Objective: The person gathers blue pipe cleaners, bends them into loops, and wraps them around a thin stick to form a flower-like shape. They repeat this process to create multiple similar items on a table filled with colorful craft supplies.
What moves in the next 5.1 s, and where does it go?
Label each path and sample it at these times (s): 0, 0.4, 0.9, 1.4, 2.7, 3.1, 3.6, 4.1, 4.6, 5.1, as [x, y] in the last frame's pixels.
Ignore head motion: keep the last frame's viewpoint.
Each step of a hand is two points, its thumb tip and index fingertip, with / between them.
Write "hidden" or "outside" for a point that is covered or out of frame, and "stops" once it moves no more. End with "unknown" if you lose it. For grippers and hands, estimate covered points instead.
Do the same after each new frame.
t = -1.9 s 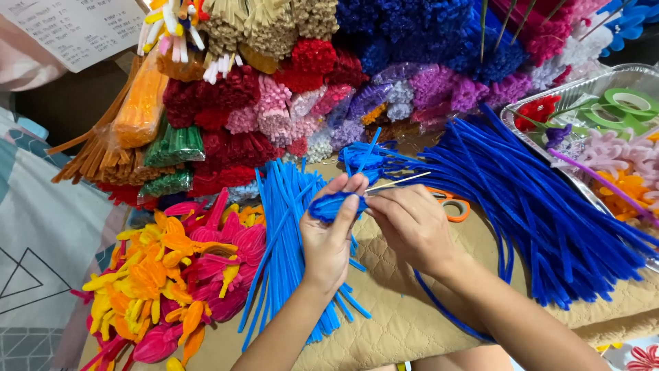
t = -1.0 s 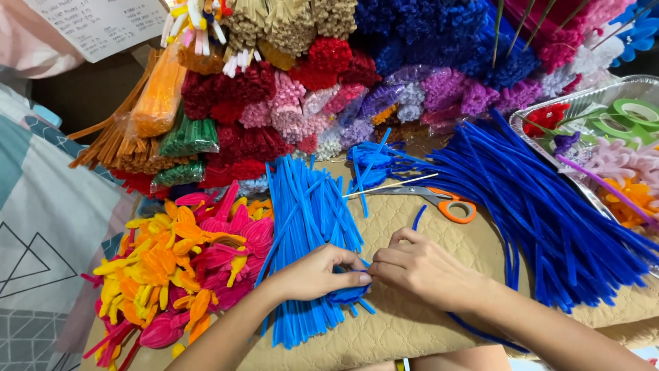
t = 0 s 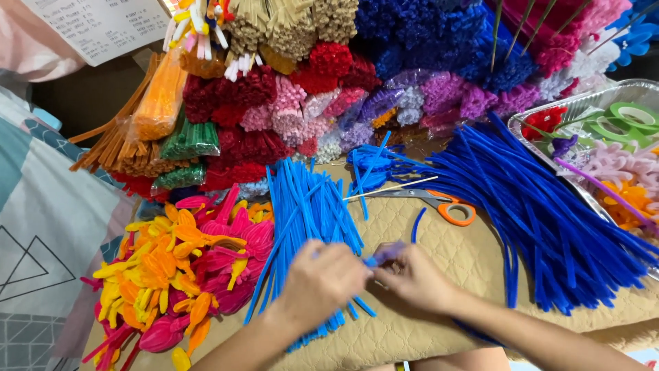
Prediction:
two-tone blue pipe cleaner petal: [371, 262] [370, 270] [372, 261] [360, 256] [370, 183] [394, 165] [371, 162] stops
thin wooden stick: [391, 188] [391, 188] [391, 188] [391, 188] [391, 188] [391, 188] [391, 188] [397, 173] stops
short light blue pipe cleaner: hidden hidden hidden hidden hidden hidden [284, 146] [337, 173] [384, 209] [361, 199]
short light blue pipe cleaner: hidden hidden hidden hidden hidden hidden [304, 139] [354, 170] [362, 216] [369, 261]
left hand: [370, 263]/[354, 281] [375, 296]/[370, 286] [370, 274]/[366, 267] [369, 254]/[366, 255] [352, 191]/[338, 162] [363, 179]/[346, 175] [323, 155]/[325, 167] [367, 185]/[365, 200] [394, 226]/[378, 215] [346, 178]/[343, 172]
right hand: [365, 270]/[370, 281] [366, 256]/[370, 259] [371, 251]/[369, 252] [378, 243]/[379, 244] [399, 189]/[400, 187] [431, 172]/[432, 166] [395, 166]/[394, 158] [422, 188]/[425, 181] [379, 193]/[376, 196] [368, 217]/[360, 218]

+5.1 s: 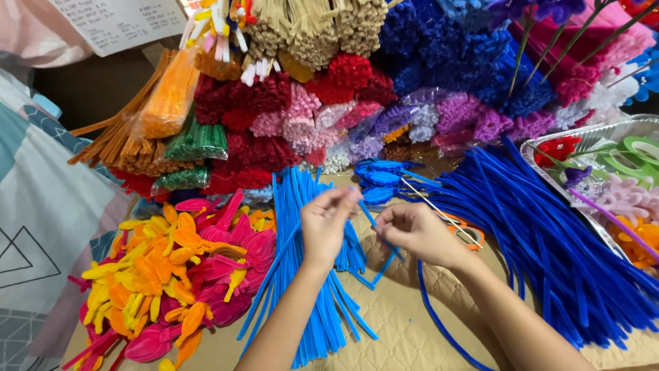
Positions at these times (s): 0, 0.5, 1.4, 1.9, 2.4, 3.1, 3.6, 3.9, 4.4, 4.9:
short light blue pipe cleaner: [371, 217] [359, 201] [407, 235] [374, 208] [363, 204] [307, 196] [332, 213] [303, 207] [304, 201] [356, 224]
short light blue pipe cleaner: [375, 282] [375, 282] [375, 282] [375, 282] [375, 282] [374, 226] [393, 238] [361, 208] [372, 196] [399, 234]
left hand: [356, 194]/[354, 187] [314, 181]/[311, 176] [393, 214]/[392, 211] [354, 196]/[353, 196] [344, 197]/[344, 196] [309, 185]/[306, 183] [367, 197]/[364, 196] [329, 183]/[328, 182] [326, 182]/[330, 182] [392, 213]/[388, 210]
right hand: [377, 237]/[369, 237] [390, 218]/[387, 221] [390, 205]/[391, 181] [376, 222]/[380, 201] [382, 215]/[380, 208] [390, 232]/[385, 229] [379, 225]/[376, 227] [385, 228]/[380, 229] [414, 194]/[410, 187] [391, 212]/[408, 202]

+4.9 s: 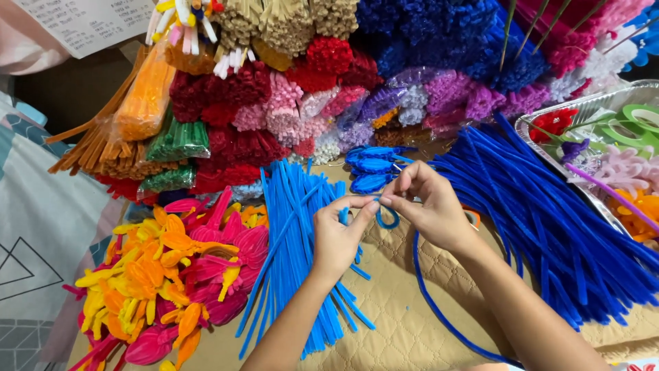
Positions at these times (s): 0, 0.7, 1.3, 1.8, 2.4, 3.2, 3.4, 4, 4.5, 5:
short light blue pipe cleaner: [344, 215] [305, 212] [306, 210] [317, 203] [284, 185] [271, 189] [268, 188] [338, 201] [309, 198] [300, 199]
short light blue pipe cleaner: [387, 223] [357, 197] [352, 194] [349, 192] [295, 175] hidden hidden hidden hidden hidden
short light blue pipe cleaner: hidden hidden hidden hidden hidden [349, 208] [343, 178] [386, 226] [356, 190] [351, 192]
left hand: [380, 202]/[377, 199] [331, 190]/[332, 195] [330, 190]/[329, 197] [343, 182]/[350, 179] [300, 174]/[307, 163] [299, 172]/[295, 171] [294, 167]/[292, 169] [377, 200]/[372, 195] [335, 179]/[332, 181] [329, 183]/[329, 185]
right hand: [380, 201]/[397, 189] [366, 208]/[366, 192] [372, 200]/[371, 190] [371, 201]/[362, 197] [347, 225]/[349, 227] [368, 223]/[361, 220] [388, 189]/[381, 183] [380, 199]/[385, 176] [371, 205]/[371, 187] [373, 202]/[372, 198]

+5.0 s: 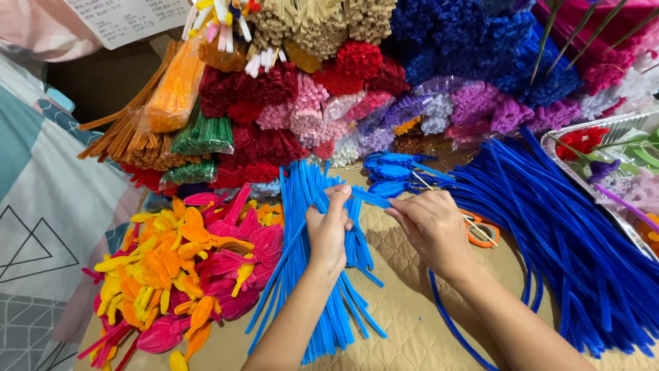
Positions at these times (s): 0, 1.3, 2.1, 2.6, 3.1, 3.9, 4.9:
short light blue pipe cleaner: [318, 201] [354, 216] [362, 197] [360, 197] [376, 196] [353, 189] [378, 195]
short light blue pipe cleaner: [371, 198] [347, 204] hidden hidden hidden hidden hidden
short light blue pipe cleaner: hidden [376, 201] [382, 184] [377, 185] [386, 190] [363, 232] [390, 180]
left hand: [349, 187]/[348, 189] [345, 183]/[353, 156] [396, 203]/[386, 216] [384, 196]/[379, 215] [391, 209]/[386, 212] [363, 188]/[368, 190] [390, 205]/[385, 212]
right hand: [392, 209]/[392, 205] [392, 210]/[390, 213] [396, 207]/[396, 211] [388, 215]/[388, 215] [391, 218]/[388, 218] [367, 233]/[365, 237] [395, 205]/[393, 205]

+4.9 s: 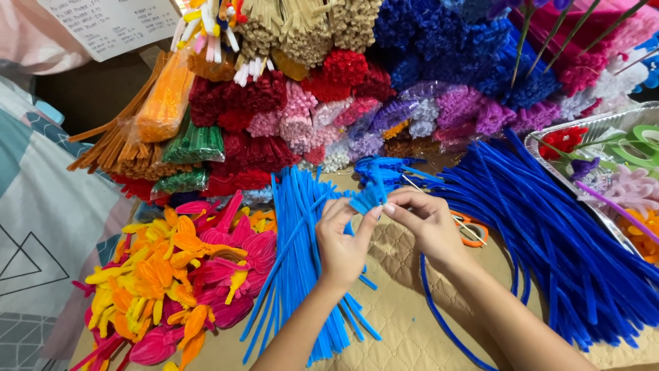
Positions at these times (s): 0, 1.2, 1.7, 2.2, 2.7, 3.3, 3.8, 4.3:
long dark blue pipe cleaner: [432, 308] [432, 308] [432, 308] [432, 308] [432, 308] [400, 212] [346, 215] [331, 199]
short light blue pipe cleaner: [367, 199] [338, 198] [362, 203] [371, 220] [381, 238] [343, 220] [311, 204] [250, 207]
short light blue pipe cleaner: [378, 183] [362, 190] [368, 190] hidden hidden hidden hidden hidden
left hand: [378, 208]/[373, 215] [365, 200]/[362, 203] [338, 191]/[347, 195] [365, 269]/[374, 275] [400, 253]/[399, 283] [374, 208]/[393, 203] [332, 189]/[348, 180] [260, 186]/[264, 171]
right hand: [383, 208]/[382, 208] [374, 216]/[372, 216] [384, 210]/[386, 214] [363, 250]/[375, 251] [405, 236]/[403, 228] [413, 235]/[411, 232] [368, 235]/[365, 240] [404, 216]/[398, 215]

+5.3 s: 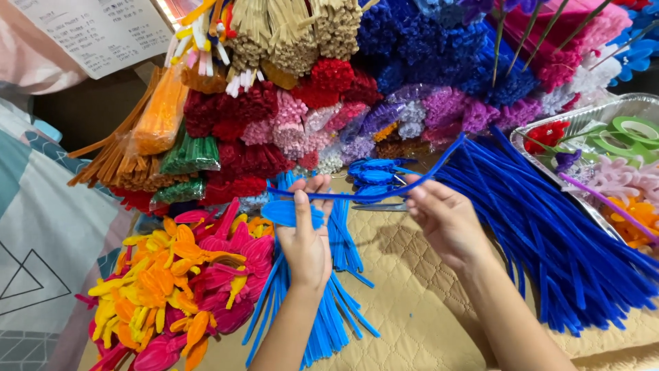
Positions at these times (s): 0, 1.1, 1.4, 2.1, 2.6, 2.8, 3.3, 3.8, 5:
long dark blue pipe cleaner: [376, 197] [420, 183] [388, 245] [382, 266] [382, 251] [368, 218] [369, 214] [329, 204] [371, 196]
short light blue pipe cleaner: [288, 213] [301, 214] [333, 214] [346, 219] [329, 217] [293, 218] [289, 215] [287, 200] [342, 221]
left hand: [299, 195]/[304, 182] [319, 198]/[326, 186] [355, 201]/[364, 195] [375, 205]/[381, 201] [360, 197]/[364, 198] [307, 194]/[314, 187] [301, 195]/[307, 183] [311, 184]/[319, 174] [376, 228]/[385, 226]
right hand: [415, 193]/[412, 180] [483, 162]/[475, 164] [399, 202]/[400, 182] [380, 223]/[375, 214] [375, 222]/[374, 204] [357, 240]/[369, 200] [369, 223]/[372, 201] [365, 237]/[359, 218] [397, 189]/[390, 189]

